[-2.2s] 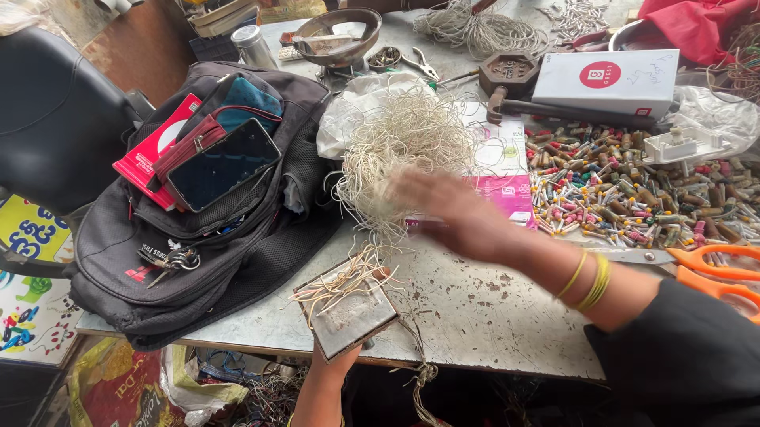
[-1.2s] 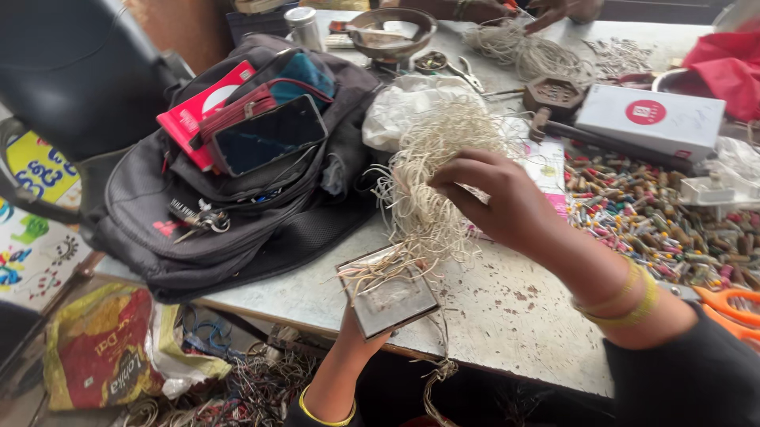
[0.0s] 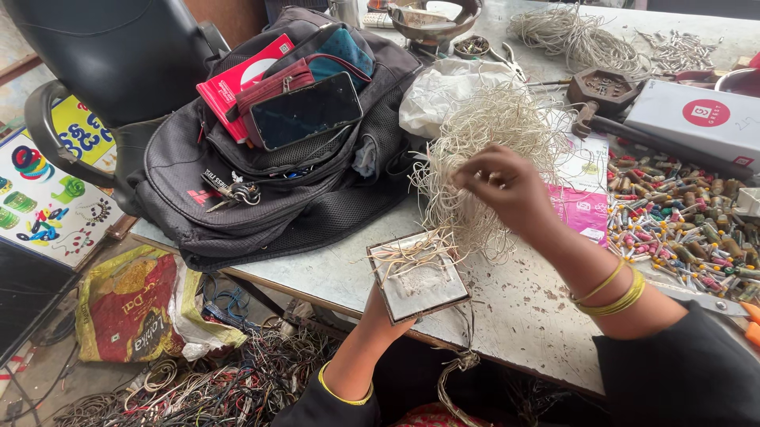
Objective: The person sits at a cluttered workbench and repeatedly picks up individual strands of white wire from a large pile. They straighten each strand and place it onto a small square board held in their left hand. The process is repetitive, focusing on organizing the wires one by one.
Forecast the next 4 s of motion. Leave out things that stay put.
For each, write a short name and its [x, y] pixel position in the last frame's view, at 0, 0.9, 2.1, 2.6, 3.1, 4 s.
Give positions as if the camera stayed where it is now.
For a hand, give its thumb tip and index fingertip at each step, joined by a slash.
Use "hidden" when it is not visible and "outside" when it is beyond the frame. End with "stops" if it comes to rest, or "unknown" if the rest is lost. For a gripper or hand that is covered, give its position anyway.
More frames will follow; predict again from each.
white wire strand: hidden [387, 307] [394, 286] stops
right hand: [458, 182]/[458, 180] [433, 317]/[428, 295] [476, 177]/[472, 167] [470, 181]/[478, 176] [475, 175]/[473, 167] [497, 172]/[485, 164]

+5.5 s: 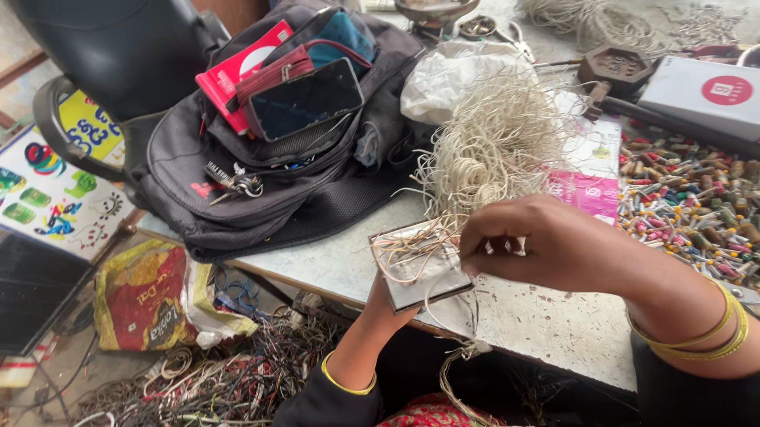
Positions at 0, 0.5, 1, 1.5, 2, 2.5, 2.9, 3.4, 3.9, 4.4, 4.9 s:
white wire strand: [429, 304] [470, 293] [438, 289] hidden hidden hidden hidden hidden hidden hidden hidden
white wire strand: hidden hidden hidden hidden hidden hidden hidden [421, 283] [426, 288] [379, 291] [378, 294]
right hand: [467, 272]/[463, 258] [479, 267]/[482, 261] [472, 269]/[488, 265] [495, 213]/[486, 222] [540, 122]/[533, 117] [549, 109]/[555, 94] [610, 130]/[634, 113] [462, 292]/[446, 271] [457, 310]/[454, 292] [472, 230]/[457, 199] [558, 119]/[532, 100]

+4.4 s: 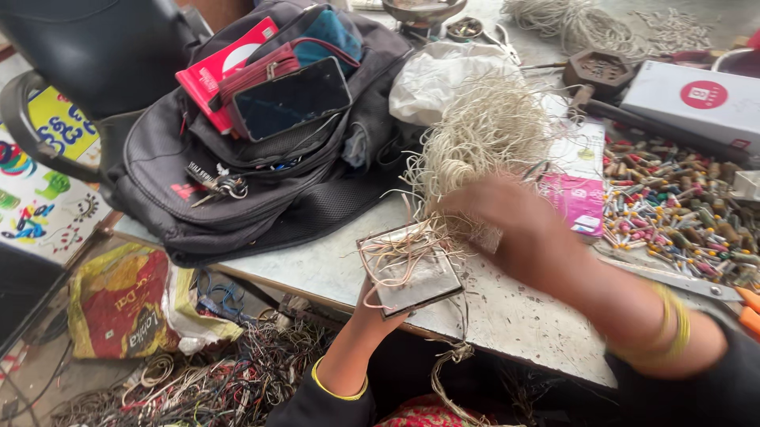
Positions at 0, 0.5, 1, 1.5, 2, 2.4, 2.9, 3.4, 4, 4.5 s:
tangled pile of white wire: [483, 152] [483, 152] [483, 152] [483, 152] [483, 152] [481, 165] [476, 169] [493, 161] stops
left hand: [427, 288]/[432, 263] [429, 277]/[430, 245] [429, 283]/[431, 258] [425, 275]/[423, 255] [438, 276]/[441, 251] [432, 267]/[439, 239] [416, 263]/[436, 235] [428, 270]/[438, 237] [439, 272]/[446, 241] [439, 271]/[448, 246]
right hand: [458, 236]/[444, 205] [540, 126]/[514, 107] [660, 69]/[693, 13] [463, 293]/[430, 270] [507, 150]/[495, 113] [503, 174]/[515, 170] [482, 133]/[476, 120] [513, 134]/[514, 131] [494, 132]/[491, 123] [499, 128]/[496, 114]

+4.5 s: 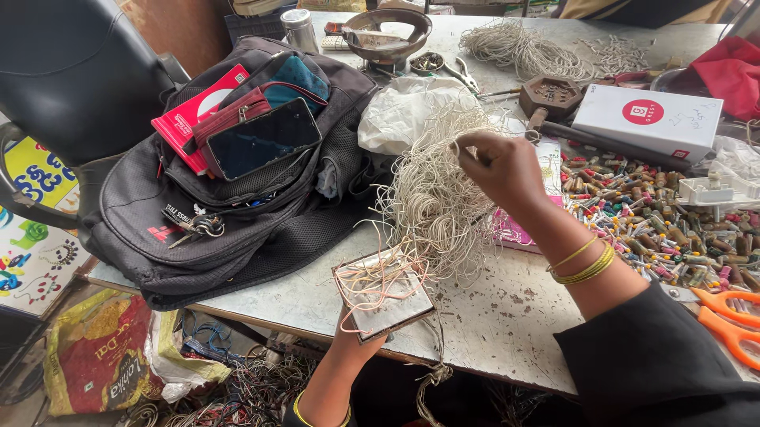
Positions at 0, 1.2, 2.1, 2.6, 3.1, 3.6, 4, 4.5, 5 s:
small square board: [384, 293] [383, 292] [389, 289] [370, 293] [357, 296] [361, 296] [361, 296] [368, 295] [371, 293]
tangled pile of white wire: [441, 190] [441, 190] [441, 190] [450, 187] [475, 141] [447, 167] stops
white wire strand: [343, 325] [343, 323] [349, 320] [336, 335] [322, 340] [326, 339] [326, 340] [328, 333] [331, 329]
left hand: [412, 294]/[418, 269] [409, 297]/[416, 273] [406, 305]/[406, 282] [405, 290]/[405, 265] [397, 284]/[396, 258] stops
right hand: [457, 154]/[454, 141] [622, 68]/[628, 72] [426, 256]/[415, 243] [430, 241]/[418, 194] [521, 124]/[535, 102] [467, 176]/[482, 165] [459, 173]/[432, 144] [476, 198]/[482, 196] [519, 139]/[514, 131]

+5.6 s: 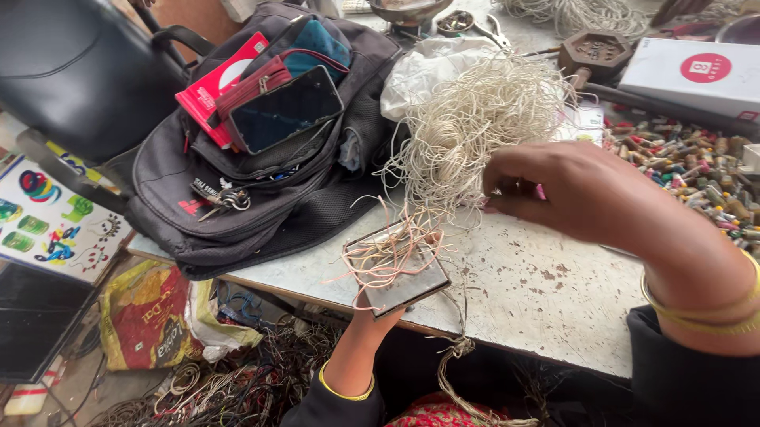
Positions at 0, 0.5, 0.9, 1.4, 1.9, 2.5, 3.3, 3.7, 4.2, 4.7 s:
small square board: [397, 267] [392, 266] [394, 267] [387, 261] [373, 234] [380, 234] [376, 257] [380, 264] [387, 263] [388, 261]
tangled pile of white wire: [479, 128] [479, 128] [479, 128] [481, 143] [480, 167] [474, 175] [479, 146] [479, 146] [479, 146] [475, 151]
short black strip: [551, 199] [512, 262] stops
left hand: [417, 262]/[419, 229] [411, 259]/[417, 228] [417, 261]/[421, 228] [404, 259]/[413, 236] [390, 264]/[392, 255] [392, 265]/[397, 252] [392, 269]/[396, 250] [414, 262]/[419, 239] [422, 260]/[427, 236] [426, 259]/[427, 234]
right hand: [496, 208]/[489, 191] [497, 165]/[512, 157] [479, 148]/[492, 86] [484, 164]/[470, 140] [466, 174]/[455, 146] [439, 217]/[418, 205] [542, 118]/[556, 50] [462, 167]/[449, 157] [457, 173]/[459, 166] [471, 147]/[469, 140]

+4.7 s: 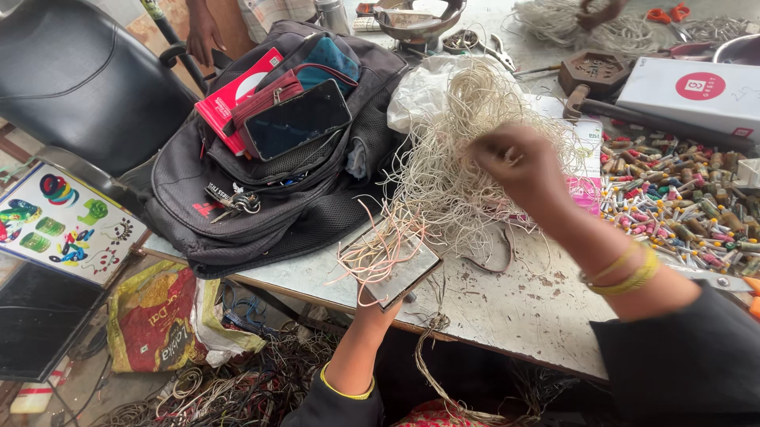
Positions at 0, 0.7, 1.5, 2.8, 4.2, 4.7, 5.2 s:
small square board: [391, 260] [390, 263] [391, 266] [362, 268] [365, 262] [367, 266] [394, 262]
tangled pile of white wire: [475, 157] [476, 174] [488, 169] [491, 169] [491, 175] [492, 163] [493, 163]
white wire strand: hidden [394, 252] [410, 252] hidden hidden hidden hidden
left hand: [427, 259]/[429, 235] [420, 272]/[418, 250] [425, 262]/[420, 225] [386, 240]/[382, 205] [390, 231]/[376, 204] [396, 228]/[388, 197] [417, 269]/[415, 240]
right hand: [471, 153]/[470, 146] [424, 307]/[393, 284] [454, 195]/[449, 132] [432, 215]/[424, 224] [431, 225]/[421, 210] [462, 181]/[455, 145] [473, 171]/[460, 161]

